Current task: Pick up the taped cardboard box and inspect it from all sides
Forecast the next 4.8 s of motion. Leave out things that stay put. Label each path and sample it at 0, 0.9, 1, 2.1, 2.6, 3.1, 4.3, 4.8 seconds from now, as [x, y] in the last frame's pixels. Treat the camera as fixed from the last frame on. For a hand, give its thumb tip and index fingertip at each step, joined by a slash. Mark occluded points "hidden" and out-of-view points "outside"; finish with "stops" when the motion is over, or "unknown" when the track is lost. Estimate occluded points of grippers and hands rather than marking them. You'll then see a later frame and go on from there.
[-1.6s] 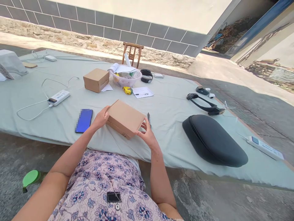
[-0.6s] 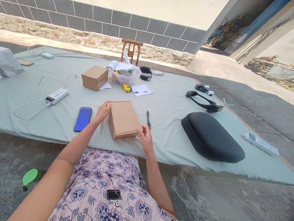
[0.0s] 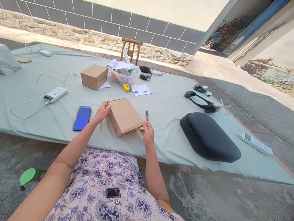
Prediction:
taped brown cardboard box with scribbles: [125, 117] [125, 122] [125, 124] [130, 99] [129, 100] [130, 101] [130, 103] [131, 103]
left hand: [110, 105]/[110, 103] [122, 143]/[114, 118] [121, 147]/[117, 122] [125, 81]/[125, 87] [122, 82]/[124, 90] [118, 91]/[125, 92] [115, 120]/[116, 107] [123, 99]/[119, 85]
right hand: [144, 122]/[140, 121] [144, 130]/[141, 128] [143, 134]/[142, 129] [144, 85]/[144, 89] [143, 90]/[142, 88] [138, 104]/[142, 96] [134, 121]/[133, 119] [134, 121]/[136, 114]

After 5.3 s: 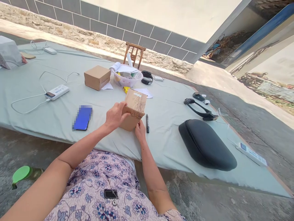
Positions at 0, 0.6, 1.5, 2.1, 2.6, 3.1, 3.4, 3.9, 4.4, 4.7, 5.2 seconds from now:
taped brown cardboard box with scribbles: [133, 110] [132, 110] [127, 115] stops
black marker pen: [147, 123] [147, 123] [147, 123] [147, 123] [147, 122] [147, 121] [147, 120] [152, 117] [148, 111] [158, 123] [147, 114]
left hand: [128, 113]/[125, 104] [129, 114]/[128, 104] [131, 102]/[125, 93] [130, 102]/[125, 91] [129, 102]/[124, 92] [131, 104]/[124, 90] [131, 102]/[125, 89] [132, 107]/[125, 90] [131, 110]/[124, 90] [130, 111]/[124, 89] [131, 108]/[122, 86]

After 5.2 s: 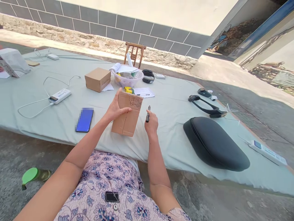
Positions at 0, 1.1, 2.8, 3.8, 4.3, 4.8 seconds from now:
taped brown cardboard box with scribbles: [127, 114] [124, 113] [129, 113] [132, 106] [131, 105] [132, 103]
black marker pen: [148, 114] [145, 121] stops
smartphone with blue screen: [85, 120] [85, 120] [90, 121] [132, 113] [130, 114] [125, 110]
left hand: [131, 109]/[121, 87] [123, 105]/[118, 97] [85, 116]/[86, 116] [124, 106]/[122, 105] [123, 107]/[122, 107] [117, 104]/[115, 104]
right hand: [148, 117]/[146, 110] [121, 130]/[133, 116] [127, 128]/[137, 121] [131, 128]/[138, 120] [137, 135]/[132, 126] [140, 105]/[140, 102]

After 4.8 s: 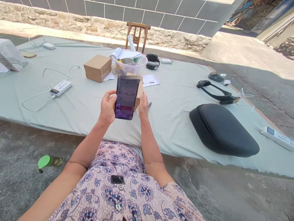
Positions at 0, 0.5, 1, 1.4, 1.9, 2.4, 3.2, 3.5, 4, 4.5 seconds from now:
taped brown cardboard box with scribbles: [135, 92] [131, 96] [131, 97] [131, 97] [128, 96] [129, 95] [131, 107] stops
smartphone with blue screen: [127, 98] [132, 102] [136, 103] [135, 103] [106, 100] [90, 111] stops
left hand: [118, 93]/[116, 93] [124, 96]/[123, 96] [128, 96]/[126, 96] [126, 96]/[124, 96] [99, 96]/[97, 96] [87, 105]/[85, 104] [131, 116]/[121, 102] [131, 115]/[122, 101] [128, 114]/[119, 100] [112, 108]/[114, 106]
right hand: [143, 94]/[143, 90] [136, 119]/[140, 111] [143, 124]/[137, 117] [139, 123]/[137, 116] [131, 114]/[136, 107] [133, 113]/[136, 107] [135, 116]/[141, 110] [135, 115]/[140, 110] [137, 117]/[139, 109] [134, 119]/[135, 113]

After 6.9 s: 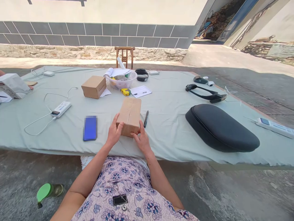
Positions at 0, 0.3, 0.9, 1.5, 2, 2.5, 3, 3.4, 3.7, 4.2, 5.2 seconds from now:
taped brown cardboard box with scribbles: [129, 117] [126, 116] [126, 116] [123, 117] [128, 117] [131, 121] stops
left hand: [123, 121]/[119, 113] [118, 119]/[115, 113] [110, 121]/[108, 115] [124, 127]/[112, 115] [125, 132]/[118, 119] [121, 128]/[122, 118] [123, 124]/[121, 118] [116, 126]/[111, 118] [114, 131]/[113, 132] [116, 130]/[113, 129] [124, 125]/[117, 119]
right hand: [132, 132]/[136, 122] [131, 134]/[134, 126] [133, 134]/[135, 128] [129, 136]/[126, 136] [145, 124]/[144, 120] [134, 125]/[149, 114] [141, 123]/[146, 118] [148, 127]/[148, 126] [144, 132]/[144, 134] [144, 132]/[148, 135] [142, 126]/[147, 123]

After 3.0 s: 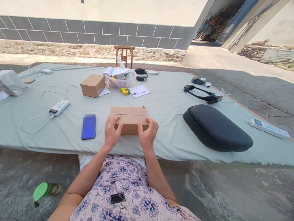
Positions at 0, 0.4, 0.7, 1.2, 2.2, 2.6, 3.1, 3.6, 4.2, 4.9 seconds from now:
left hand: [122, 123]/[120, 117] [115, 125]/[110, 117] [113, 130]/[112, 131] [114, 129]/[111, 127] [122, 124]/[115, 118] [113, 128]/[111, 128] [114, 131]/[111, 129] [125, 130]/[109, 119] [122, 128]/[109, 117] [113, 132]/[113, 131]
right hand: [139, 122]/[145, 118] [146, 126]/[146, 126] [142, 131]/[142, 133] [142, 131]/[146, 134] [140, 125]/[146, 122] [140, 134]/[142, 135] [140, 134]/[142, 134] [136, 132]/[145, 134] [147, 129]/[148, 133] [144, 133]/[147, 137]

